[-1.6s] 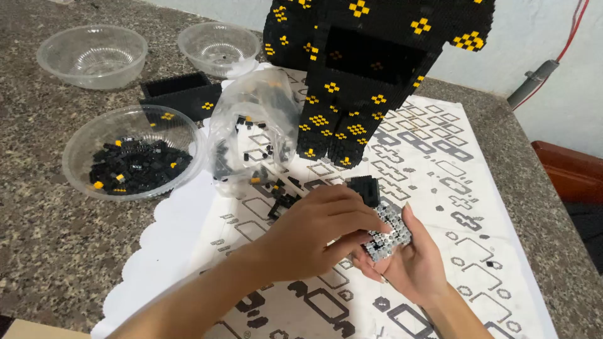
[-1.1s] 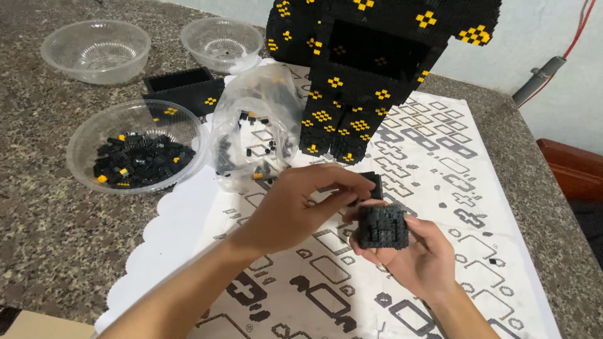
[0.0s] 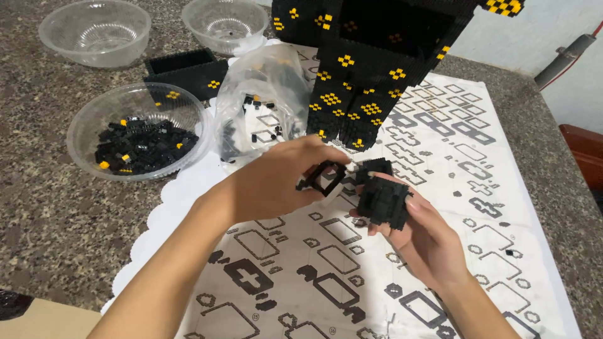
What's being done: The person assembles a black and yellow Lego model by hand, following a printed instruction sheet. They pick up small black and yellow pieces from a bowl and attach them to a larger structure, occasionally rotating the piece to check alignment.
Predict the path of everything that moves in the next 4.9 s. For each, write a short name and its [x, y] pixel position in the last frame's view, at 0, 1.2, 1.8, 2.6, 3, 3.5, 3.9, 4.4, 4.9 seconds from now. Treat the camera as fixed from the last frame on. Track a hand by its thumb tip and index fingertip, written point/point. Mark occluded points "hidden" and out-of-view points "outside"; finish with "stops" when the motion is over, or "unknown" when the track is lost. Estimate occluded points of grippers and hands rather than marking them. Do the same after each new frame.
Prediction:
black brick block assembly: [384, 202] [373, 209] [387, 215] [394, 224] [392, 220] [400, 217] [398, 203] [369, 211] [395, 190]
left hand: [321, 196]/[346, 162] [381, 232]/[389, 190] [388, 242]/[398, 186] [383, 243]/[396, 222] [387, 233]/[394, 220] [386, 228]/[403, 194] [384, 209]/[398, 186] [368, 211]/[384, 190] [301, 195]/[303, 171]
right hand: [405, 201]/[371, 176] [395, 205]/[364, 188] [402, 224]/[373, 192] [385, 245]/[406, 171] [383, 243]/[391, 183] [393, 239]/[406, 196] [394, 225]/[423, 176] [374, 225]/[381, 173] [418, 188]/[390, 172]

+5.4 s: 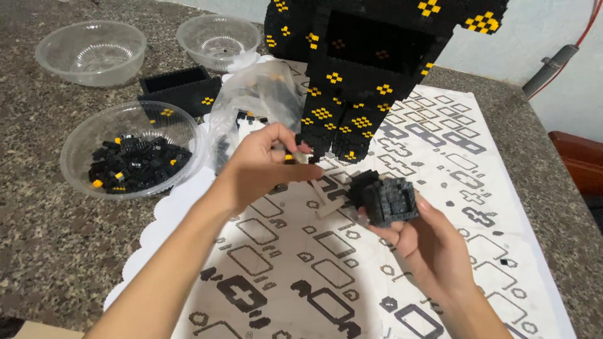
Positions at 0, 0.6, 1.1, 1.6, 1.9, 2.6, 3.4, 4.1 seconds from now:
black brick block assembly: [390, 202] [361, 214] [380, 202] [375, 206] [356, 216] [356, 215] [380, 196] [369, 209]
black brick ring with a yellow brick: [303, 153] [319, 147] [317, 143] [305, 135] [304, 134] [312, 139] [313, 143] [331, 165]
left hand: [318, 172]/[292, 154] [324, 180]/[324, 134] [318, 159]/[326, 130] [307, 157]/[311, 121] [318, 170]/[319, 118] [320, 175]/[324, 125] [327, 175]/[325, 125] [344, 200]/[345, 152]
right hand: [415, 198]/[380, 183] [378, 203]/[352, 190] [402, 192]/[368, 187] [400, 196]/[367, 188] [379, 203]/[345, 198] [375, 198]/[347, 192] [397, 196]/[375, 180] [388, 213]/[377, 193]

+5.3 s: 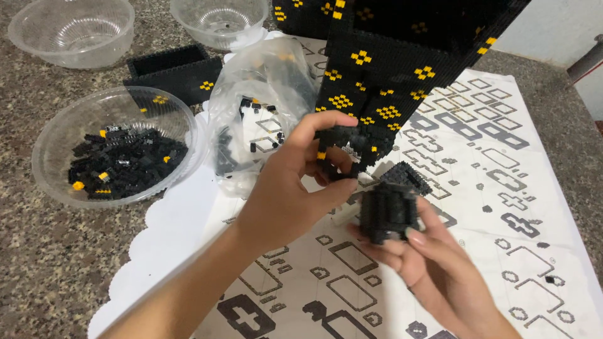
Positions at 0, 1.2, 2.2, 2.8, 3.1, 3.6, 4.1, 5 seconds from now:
black brick ring with a yellow brick: [340, 153] [345, 160] [344, 157] [342, 155] [346, 156] [357, 167] [355, 163] [349, 173]
left hand: [350, 182]/[353, 128] [353, 187]/[356, 138] [351, 186]/[358, 133] [346, 182]/[352, 132] [350, 183]/[357, 131] [361, 197]/[372, 142] [360, 192]/[368, 137] [365, 205]/[358, 154]

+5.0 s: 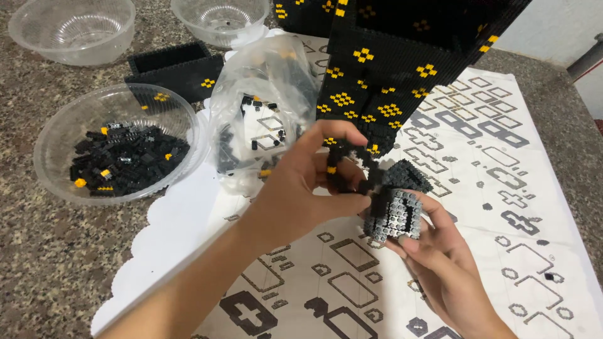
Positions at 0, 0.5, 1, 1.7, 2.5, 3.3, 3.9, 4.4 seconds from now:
black brick block assembly: [393, 216] [396, 220] [400, 221] [393, 224] [396, 231] [411, 211] [407, 216] [410, 222]
black brick ring with a yellow brick: [351, 169] [367, 183] [393, 212] [387, 214] [390, 227] [417, 211] [416, 215] [435, 222]
left hand: [366, 201]/[360, 151] [377, 215]/[383, 152] [401, 245]/[410, 182] [397, 246]/[404, 184] [394, 259]/[411, 199] [298, 172]/[302, 168] [395, 248]/[403, 177] [404, 255]/[422, 198]
right hand: [406, 243]/[402, 194] [402, 247]/[401, 196] [392, 249]/[403, 196] [390, 249]/[398, 195] [410, 240]/[406, 206] [432, 223]/[418, 196] [438, 210]/[390, 194] [428, 225]/[426, 175]

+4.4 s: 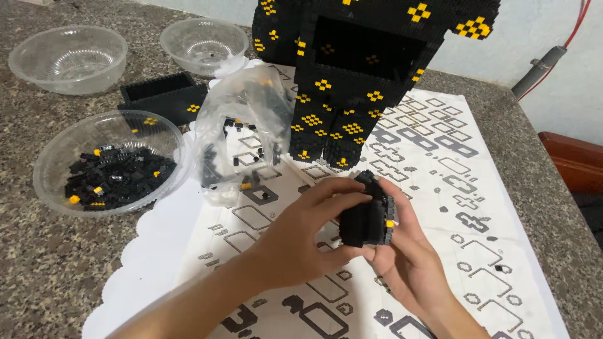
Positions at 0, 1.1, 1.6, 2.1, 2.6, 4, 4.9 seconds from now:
black brick block assembly: [366, 220] [370, 234] [370, 235] [373, 235] [396, 259] [395, 266] [382, 241]
black brick ring with a yellow brick: [385, 218] [392, 231] [393, 233] hidden hidden hidden hidden
left hand: [359, 246]/[370, 198] [373, 263]/[379, 210] [372, 259]/[379, 212] [368, 251]/[378, 217] [356, 250]/[385, 251] [367, 266]/[385, 245] [358, 247]/[381, 228]
right hand: [382, 223]/[380, 182] [406, 230]/[378, 198] [403, 235]/[381, 201] [398, 247]/[385, 196] [380, 297]/[409, 205] [374, 300]/[401, 208] [399, 260]/[392, 201]

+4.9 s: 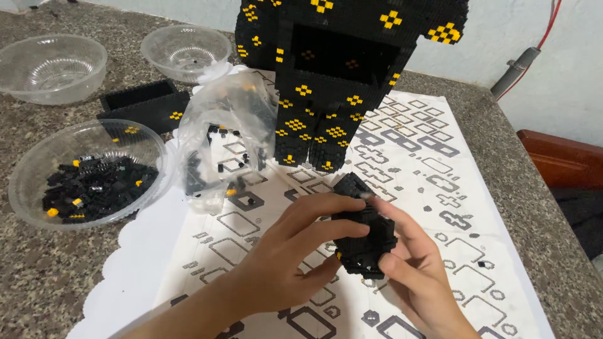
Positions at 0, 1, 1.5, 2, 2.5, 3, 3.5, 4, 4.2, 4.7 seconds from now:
black brick block assembly: [366, 242] [353, 232] [351, 213] [349, 218] [340, 221] [347, 214] [347, 225] [342, 237] [344, 239] [319, 250]
left hand: [342, 249]/[362, 230] [344, 245]/[356, 208] [332, 228]/[339, 183] [346, 236]/[343, 190] [337, 224]/[333, 195] [345, 245]/[340, 190] [344, 237]/[347, 212] [335, 284]/[361, 213] [336, 265]/[351, 211] [316, 223]/[324, 222]
right hand: [383, 260]/[376, 203] [382, 243]/[362, 202] [352, 262]/[375, 196] [366, 238]/[363, 199] [358, 229]/[352, 215] [375, 211]/[352, 209] [353, 242]/[350, 195] [355, 239]/[346, 208] [381, 226]/[343, 218] [325, 274]/[325, 220]

